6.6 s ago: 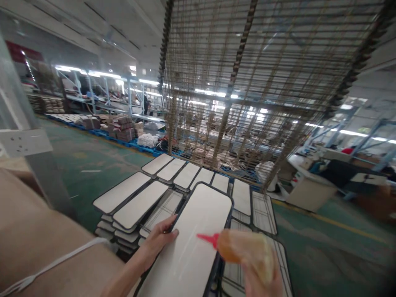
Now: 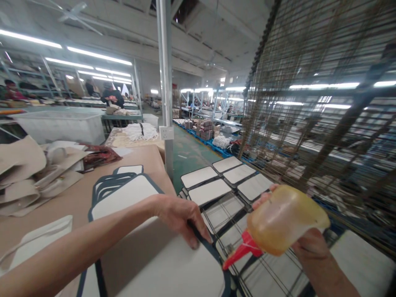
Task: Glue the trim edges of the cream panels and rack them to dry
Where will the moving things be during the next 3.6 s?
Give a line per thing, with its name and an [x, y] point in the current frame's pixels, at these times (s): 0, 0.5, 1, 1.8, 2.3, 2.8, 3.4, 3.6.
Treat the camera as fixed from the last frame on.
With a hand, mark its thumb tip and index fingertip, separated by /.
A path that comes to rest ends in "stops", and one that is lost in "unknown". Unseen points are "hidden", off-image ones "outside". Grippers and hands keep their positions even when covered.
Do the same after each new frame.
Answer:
glue squeeze bottle with red nozzle: [282, 221] [270, 213] [260, 219] [262, 232] [270, 236] [265, 228] [243, 215] [236, 224]
cream panel with dark trim: [158, 260] [142, 244] [128, 247] [127, 249] [137, 241] [150, 239] [164, 243] [162, 254]
left hand: [200, 256]/[218, 251] [180, 221]/[187, 225] [171, 214]/[181, 220] [170, 206]/[179, 208] [170, 198]/[179, 198] [168, 195]/[174, 190] [162, 204]/[163, 208] [158, 215]/[161, 221]
right hand: [300, 222]/[274, 189] [272, 218]/[282, 193] [262, 221]/[269, 198] [261, 237]/[269, 208] [267, 242]/[274, 217] [258, 235]/[270, 223] [245, 219]/[252, 198] [240, 229]/[245, 206]

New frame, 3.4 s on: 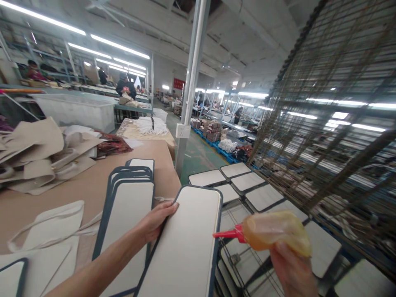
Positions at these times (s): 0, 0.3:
glue squeeze bottle with red nozzle: [272, 232] [261, 239]
cream panel with dark trim: [184, 247] [180, 258]
left hand: [183, 205]/[182, 209] [177, 216]/[178, 222]
right hand: [277, 237]/[282, 214] [267, 246]/[270, 221]

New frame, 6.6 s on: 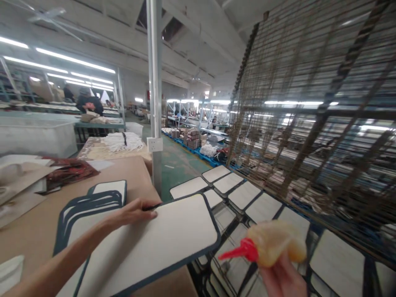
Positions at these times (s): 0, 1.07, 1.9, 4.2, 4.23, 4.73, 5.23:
glue squeeze bottle with red nozzle: [274, 243] [273, 236] [270, 242] hidden hidden hidden [239, 221]
cream panel with dark trim: [152, 245] [137, 266] [153, 251] [154, 254] [154, 254] [161, 242] [163, 239]
left hand: [157, 216]/[169, 211] [140, 226]/[156, 221] [146, 228]/[160, 218] [154, 214]/[163, 209] [155, 213]/[163, 208] [160, 207]/[167, 204] [164, 209]/[169, 205]
right hand: [287, 242]/[276, 230] [279, 239]/[276, 211] [262, 254]/[272, 252] unknown

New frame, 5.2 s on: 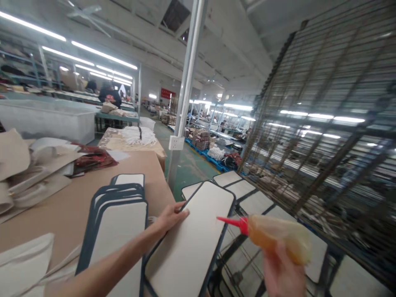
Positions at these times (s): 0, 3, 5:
cream panel with dark trim: [191, 239] [237, 224] [238, 232]
cream panel with dark trim: [119, 235] hidden [118, 262]
left hand: [193, 210]/[194, 206] [223, 224]/[224, 216] [106, 265]/[100, 256]

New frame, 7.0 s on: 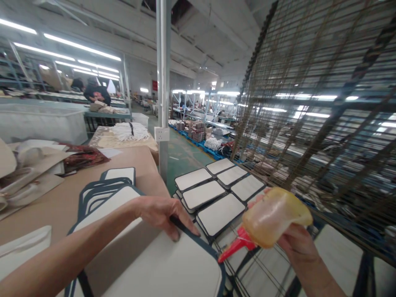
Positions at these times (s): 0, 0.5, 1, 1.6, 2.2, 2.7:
glue squeeze bottle with red nozzle: [273, 218] [278, 217] [277, 223] [279, 234] [282, 240] hidden
cream panel with dark trim: [155, 264] [156, 256] [150, 251] [143, 251] [139, 247] [151, 239]
left hand: [181, 253]/[202, 239] [183, 233]/[197, 229] [181, 222]/[194, 220] [176, 214]/[190, 209] [172, 208]/[186, 202] [172, 201]/[182, 190]
right hand: [281, 219]/[271, 190] [287, 222]/[281, 196] [282, 226]/[276, 200] [280, 236]/[271, 210] [282, 244]/[277, 217] unknown

